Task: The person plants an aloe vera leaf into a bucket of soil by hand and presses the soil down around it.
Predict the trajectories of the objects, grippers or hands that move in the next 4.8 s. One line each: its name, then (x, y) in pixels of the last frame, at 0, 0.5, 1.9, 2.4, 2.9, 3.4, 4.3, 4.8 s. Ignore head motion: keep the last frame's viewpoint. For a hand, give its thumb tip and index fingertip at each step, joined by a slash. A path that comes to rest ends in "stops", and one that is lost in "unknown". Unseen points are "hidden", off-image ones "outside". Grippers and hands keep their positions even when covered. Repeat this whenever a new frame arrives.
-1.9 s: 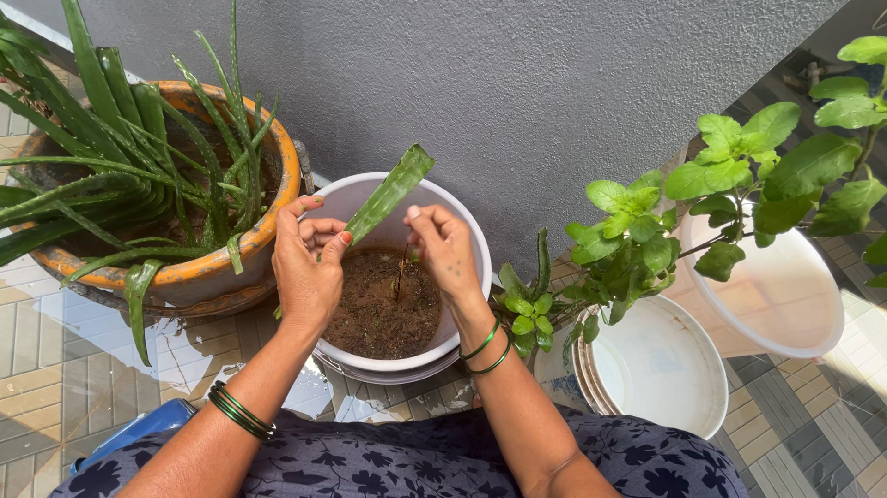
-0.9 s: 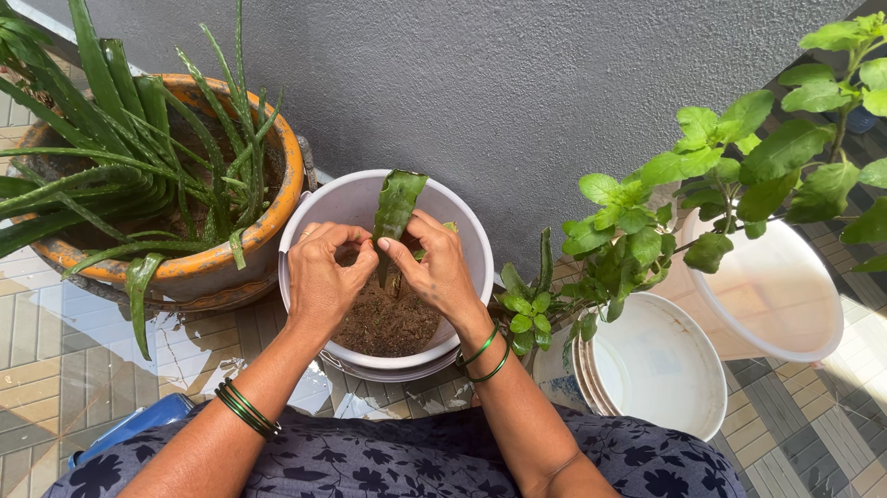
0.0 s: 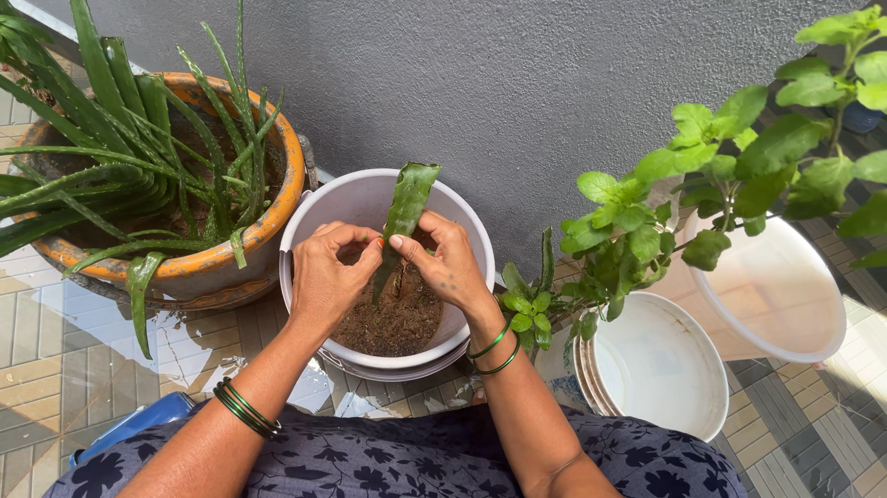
cut green aloe vera leaf: (402, 221) (401, 221) (428, 215) (427, 219) (415, 214) (437, 211) (426, 211) (446, 209)
left hand: (377, 245)/(376, 238) (371, 245)/(368, 245) (366, 244)/(368, 248) (383, 253)/(382, 248) (379, 258)/(377, 254) (370, 250)/(373, 247) (376, 262)/(373, 261) (359, 241)/(362, 246)
right hand: (394, 240)/(390, 229) (392, 240)/(390, 229) (421, 218)/(417, 211) (426, 215)/(420, 209) (408, 228)/(404, 217) (436, 208)/(431, 202) (420, 217)/(415, 207) (456, 199)/(449, 192)

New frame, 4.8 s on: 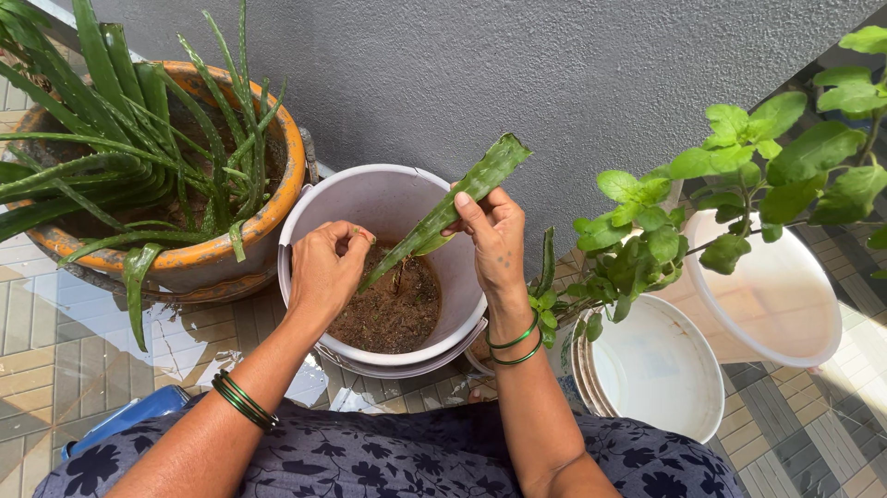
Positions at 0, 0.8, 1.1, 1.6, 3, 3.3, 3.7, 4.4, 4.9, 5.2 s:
cut green aloe vera leaf: (450, 206) (446, 205) (449, 206) (465, 201) (468, 198) (465, 192) (446, 197) (448, 195) (473, 189) (476, 185)
left hand: (362, 237)/(365, 241) (380, 258)/(377, 253) (374, 252)/(372, 251) (371, 243)/(370, 249) (355, 234)/(355, 241) (367, 239)/(360, 243) (351, 218)/(354, 220) (356, 228)/(358, 234) (349, 237)/(347, 231) (358, 251)/(352, 235)
right hand: (461, 196)/(453, 189) (454, 199)/(445, 192) (454, 202)/(446, 193) (482, 188)/(473, 183) (495, 185)/(485, 175) (502, 182)/(493, 172) (488, 186)/(478, 177) (499, 185)/(489, 176) (525, 177)/(514, 168) (522, 174)/(513, 164)

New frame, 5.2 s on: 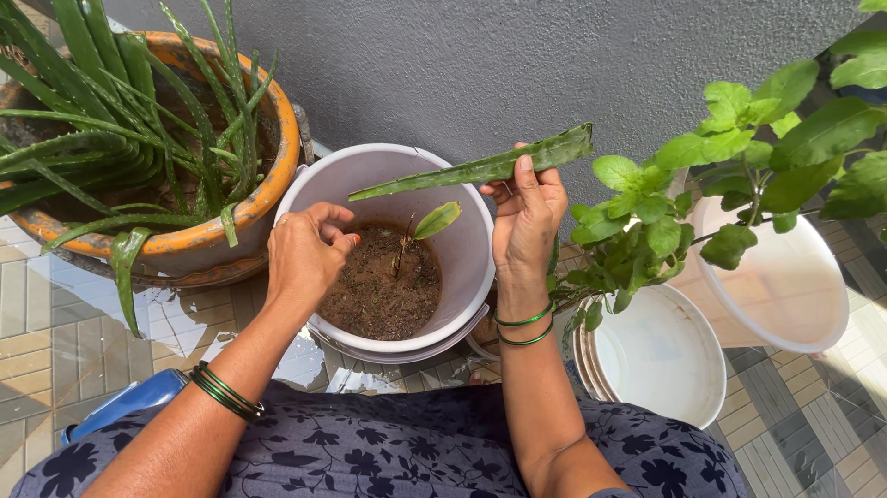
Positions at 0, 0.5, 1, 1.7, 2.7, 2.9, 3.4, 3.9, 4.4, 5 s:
cut green aloe vera leaf: (478, 170) (475, 171) (476, 177) (471, 197) (464, 176) (462, 176) (450, 154) (341, 243) (408, 231) (442, 247)
left hand: (353, 239)/(347, 222) (342, 229)/(335, 210) (353, 230)/(352, 228) (336, 217)/(345, 223) (339, 229)/(337, 216) (346, 233)/(343, 204) (345, 211)/(342, 203) (334, 211)/(337, 216) (334, 201)/(346, 209) (353, 238)/(347, 233)
right hand: (528, 159)/(518, 148) (525, 158)/(514, 149) (517, 162)/(506, 152) (482, 200)/(479, 183) (521, 159)/(511, 151) (511, 160)/(502, 153) (486, 164)/(472, 161) (380, 237)/(388, 184) (385, 222)/(372, 202) (367, 242)/(363, 224)

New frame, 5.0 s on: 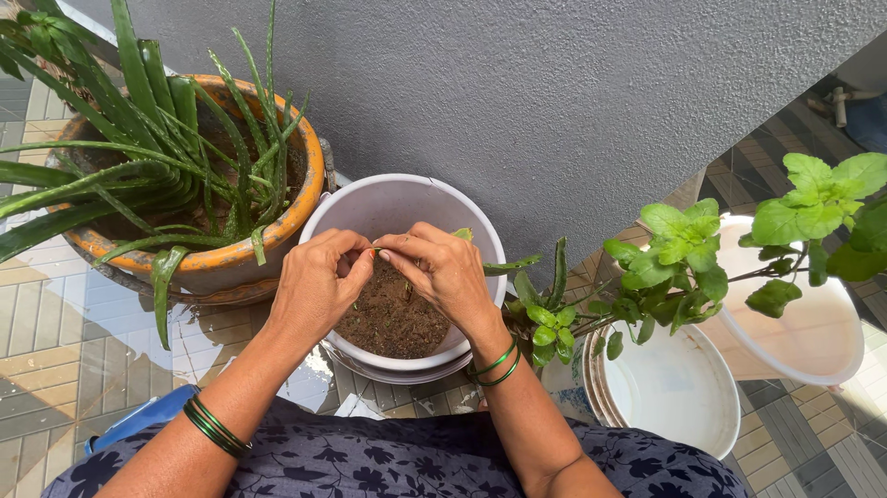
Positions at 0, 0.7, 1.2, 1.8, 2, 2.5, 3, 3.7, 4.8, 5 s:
cut green aloe vera leaf: (450, 264) (449, 272) (433, 272) (452, 269) (450, 271) (445, 270) (419, 252) (429, 258) (414, 250) (414, 255)
left hand: (371, 254)/(366, 250) (354, 254)/(365, 265) (360, 254)/(362, 248) (366, 264)/(362, 258) (366, 267)/(359, 264) (354, 262)/(353, 264) (351, 255)/(349, 259) (359, 258)/(358, 255) (367, 259)/(361, 268) (359, 258)/(363, 249)
right hand: (384, 257)/(381, 241) (371, 264)/(372, 253) (386, 254)/(375, 239) (378, 268)/(377, 256) (375, 271)/(376, 261) (368, 271)/(368, 261) (382, 241)/(380, 230) (372, 258)/(368, 246) (385, 244)/(382, 234) (382, 251)/(377, 240)

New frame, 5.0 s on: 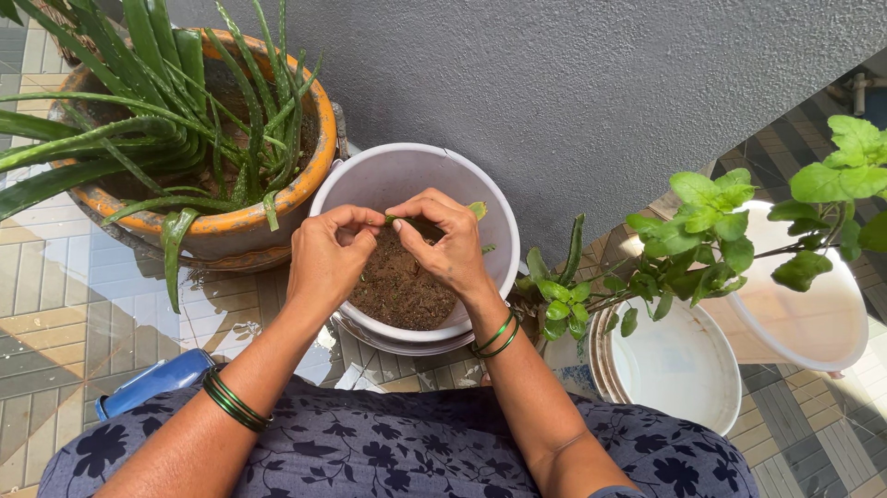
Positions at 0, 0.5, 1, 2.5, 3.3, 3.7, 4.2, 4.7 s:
cut green aloe vera leaf: (431, 231) (451, 242) (448, 243) (424, 236) (417, 251) (415, 245) (413, 255) (400, 261)
left hand: (373, 232)/(377, 222) (379, 234)/(370, 229) (370, 234)/(366, 234) (373, 223)/(377, 224) (378, 229)/(371, 232) (369, 232)/(379, 228) (385, 227)/(387, 211) (389, 220)/(381, 216)
right hand: (398, 225)/(393, 213) (387, 239)/(388, 228) (381, 241)/(381, 228) (391, 230)/(389, 228) (403, 220)/(408, 195) (408, 214)/(415, 191) (404, 219)/(402, 207) (395, 222)/(397, 215)

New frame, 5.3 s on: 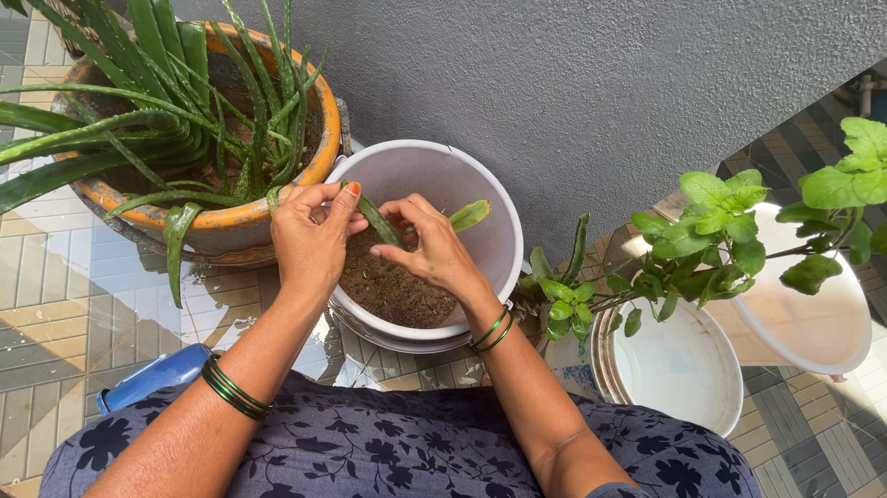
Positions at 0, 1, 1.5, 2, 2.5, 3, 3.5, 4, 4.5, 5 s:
cut green aloe vera leaf: (380, 224) (467, 188) (456, 198) (399, 209) (406, 208) (428, 218) (434, 216) (437, 211) (435, 215) (445, 222)
left hand: (356, 188)/(357, 191) (381, 233)/(390, 216) (407, 255)/(422, 222) (386, 206)/(379, 193) (386, 208)/(380, 196) (373, 208)/(376, 206) (373, 219)/(375, 215) (367, 206)/(373, 206) (378, 211)/(381, 207) (379, 232)/(374, 229)
right hand: (375, 251)/(381, 216) (487, 172)/(480, 156) (469, 181)/(458, 171) (445, 184)/(435, 202) (409, 223)/(402, 200) (421, 228)/(409, 211) (424, 230)/(409, 213) (427, 222)/(413, 206) (423, 225)/(412, 208) (411, 243)/(409, 222)

